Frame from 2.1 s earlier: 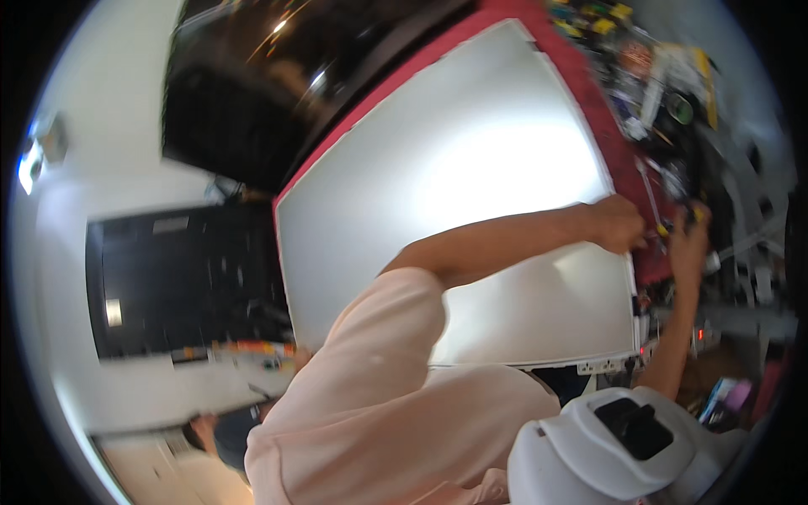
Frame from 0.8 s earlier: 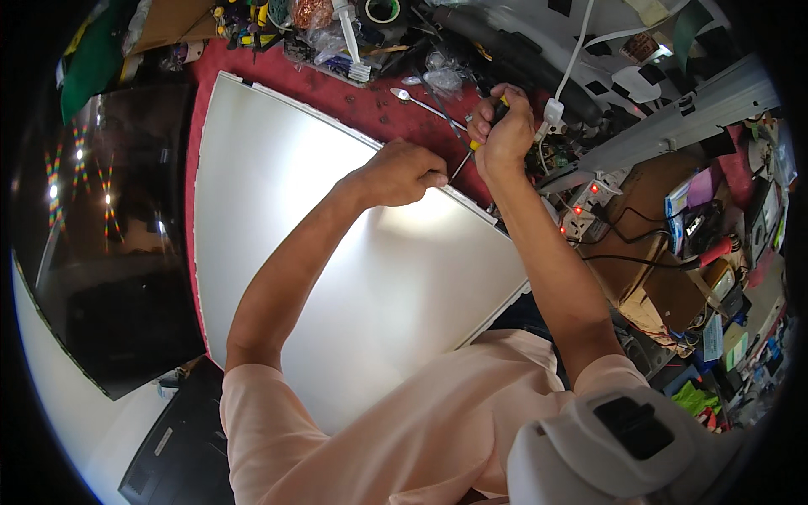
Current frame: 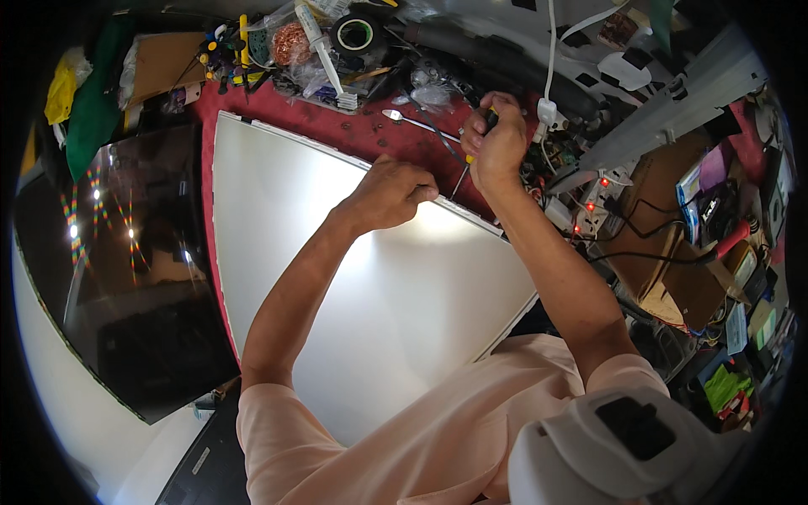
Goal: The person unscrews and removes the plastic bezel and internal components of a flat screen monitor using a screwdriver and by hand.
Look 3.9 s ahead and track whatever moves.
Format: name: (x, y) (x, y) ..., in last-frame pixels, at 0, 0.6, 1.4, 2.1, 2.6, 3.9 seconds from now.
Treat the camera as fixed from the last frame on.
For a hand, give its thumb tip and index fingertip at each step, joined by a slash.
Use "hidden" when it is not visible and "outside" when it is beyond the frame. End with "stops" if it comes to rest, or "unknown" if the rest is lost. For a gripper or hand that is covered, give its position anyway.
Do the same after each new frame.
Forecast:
left hand: (434, 193)/(431, 196) (449, 186)/(443, 190) (466, 169)/(465, 145) (474, 153)/(475, 165) (473, 157)/(477, 167) (473, 162)/(474, 171)
right hand: (499, 101)/(486, 103) (471, 106)/(473, 102) (474, 124)/(488, 103) (475, 128)/(489, 103) (472, 131)/(486, 107) (474, 135)/(488, 108)

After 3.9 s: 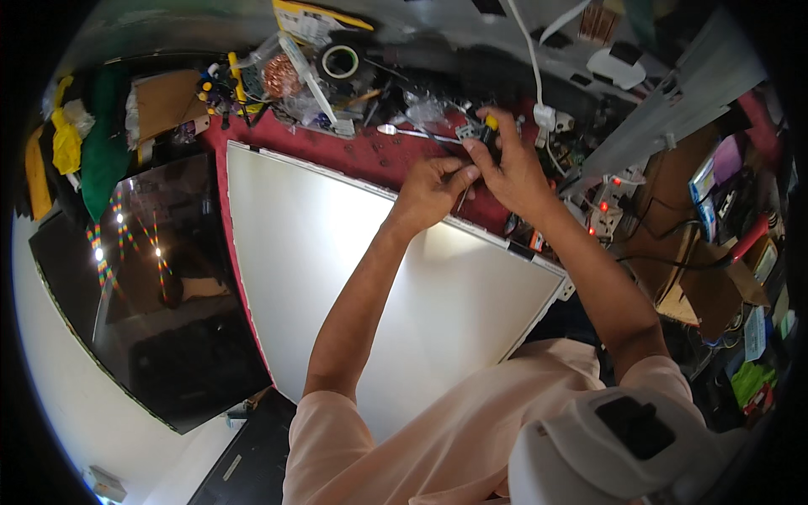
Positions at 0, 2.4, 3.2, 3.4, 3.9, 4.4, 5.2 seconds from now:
lime green precision screwdriver: hidden hidden (482, 168) (481, 173) (467, 170) (464, 167) (469, 160)
left hand: (475, 172)/(478, 181) (431, 162)/(434, 166) (473, 197)/(470, 200) (466, 186)/(465, 193) (457, 192)/(458, 191) (454, 190)/(455, 191) (462, 179)/(467, 187)

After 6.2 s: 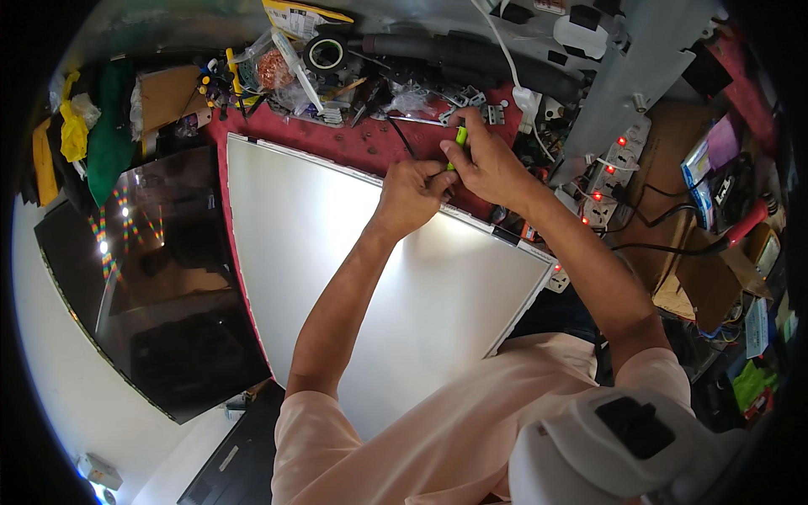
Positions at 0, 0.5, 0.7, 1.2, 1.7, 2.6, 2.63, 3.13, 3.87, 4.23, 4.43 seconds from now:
lime green precision screwdriver: (456, 150) (453, 151) (457, 146) (461, 161) (452, 153) (456, 160) (457, 159) (449, 169) (461, 160) stops
thin black cable: (403, 138) (403, 138) (403, 138) (405, 147) (410, 145) (416, 153) (416, 153) (402, 142) (379, 110) (336, 86) (336, 37)
left hand: (447, 177)/(449, 185) (452, 176)/(450, 181) (454, 174)/(455, 167) (435, 191)/(436, 185) (435, 204)/(435, 199) (437, 203)/(435, 202) (438, 204)/(436, 202) (423, 168)/(418, 168) (377, 119)/(363, 108) (334, 82)/(323, 84) (326, 47)/(308, 39)
right hand: (446, 147)/(454, 122) (444, 143)/(456, 121) (449, 140)/(457, 122) (476, 118)/(461, 121) (458, 108)/(450, 115) (469, 110)/(462, 123) (469, 110)/(463, 123) (446, 121)/(450, 116) (454, 144)/(466, 121) (462, 137)/(467, 124) (457, 136)/(464, 121)

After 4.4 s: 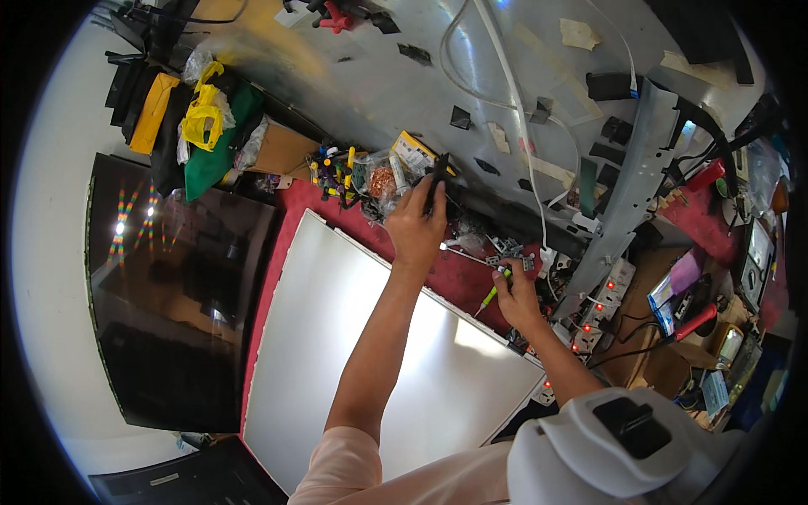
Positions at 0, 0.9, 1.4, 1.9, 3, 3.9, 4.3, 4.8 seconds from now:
thin black cable: (437, 177) (441, 167) (450, 155) stops
left hand: (439, 187)/(429, 176) (457, 179)/(434, 154) (484, 298)/(483, 297) (494, 298)/(487, 297) (515, 269)/(509, 262) (483, 288)/(478, 280) stops
right hand: (497, 272)/(503, 263) (488, 270)/(496, 263) (489, 269)/(496, 255) (496, 273)/(501, 261) (520, 226)/(526, 218) (518, 225)/(524, 219) (514, 222)/(515, 215) (508, 235)/(511, 227)

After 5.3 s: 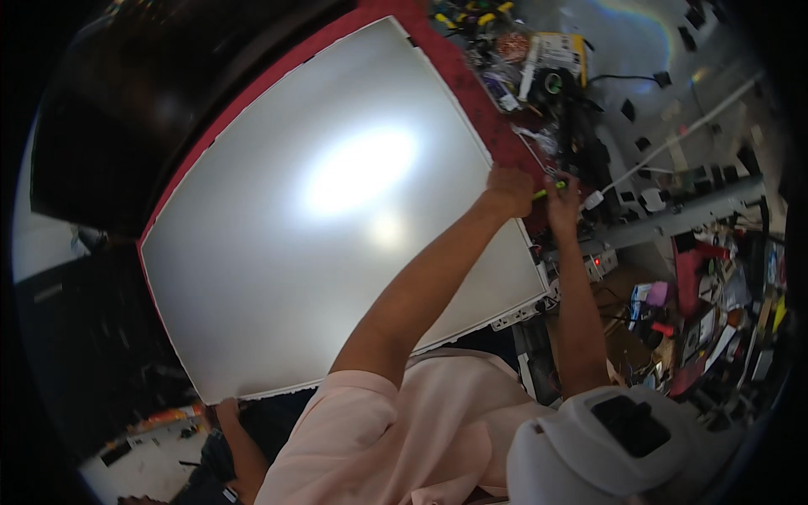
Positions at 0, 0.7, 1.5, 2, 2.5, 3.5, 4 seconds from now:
lime green precision screwdriver: (547, 191) (538, 202) (527, 204) (551, 204) (519, 170) (527, 188) (519, 157)
left hand: (522, 205)/(519, 196) (508, 204)/(503, 196) (494, 150)/(493, 142) (500, 158)/(497, 144) (495, 146)/(492, 138) (432, 107)/(443, 103) (434, 105)/(436, 106)
right hand: (548, 177)/(557, 171) (543, 194)/(555, 188) (540, 197)/(547, 191) (567, 194)/(573, 188) (514, 171)/(524, 160) (524, 178)/(525, 176) (527, 143)/(510, 141)

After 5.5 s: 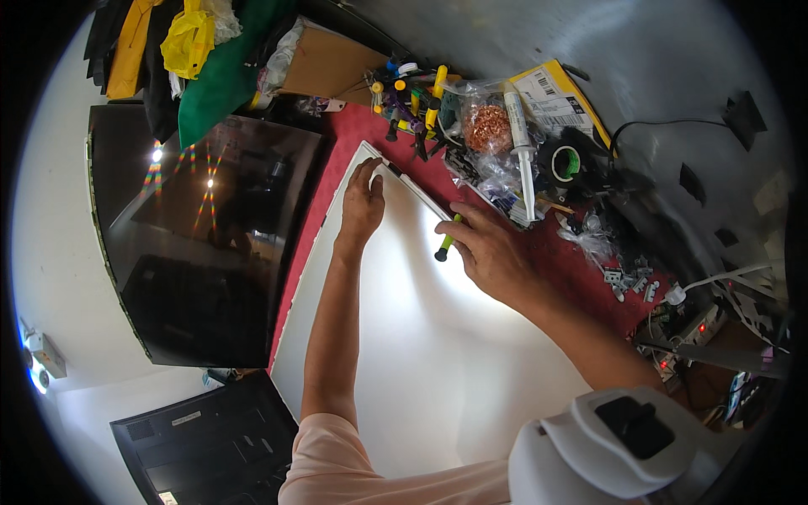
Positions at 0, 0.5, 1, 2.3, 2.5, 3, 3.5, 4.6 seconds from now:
lime green precision screwdriver: (449, 237) (435, 208) (472, 160) (421, 159) (456, 136) (464, 101) stops
left hand: (380, 178)/(380, 159) (349, 156)/(341, 148) (447, 178)/(436, 169) (423, 182)/(422, 182) (464, 172)/(452, 172) (457, 154)/(452, 148) stops
right hand: (458, 243)/(445, 226) (443, 211)/(431, 197) (463, 170)/(457, 161) (424, 173)/(429, 165) (464, 145)/(465, 140) (467, 121)/(469, 120) stops

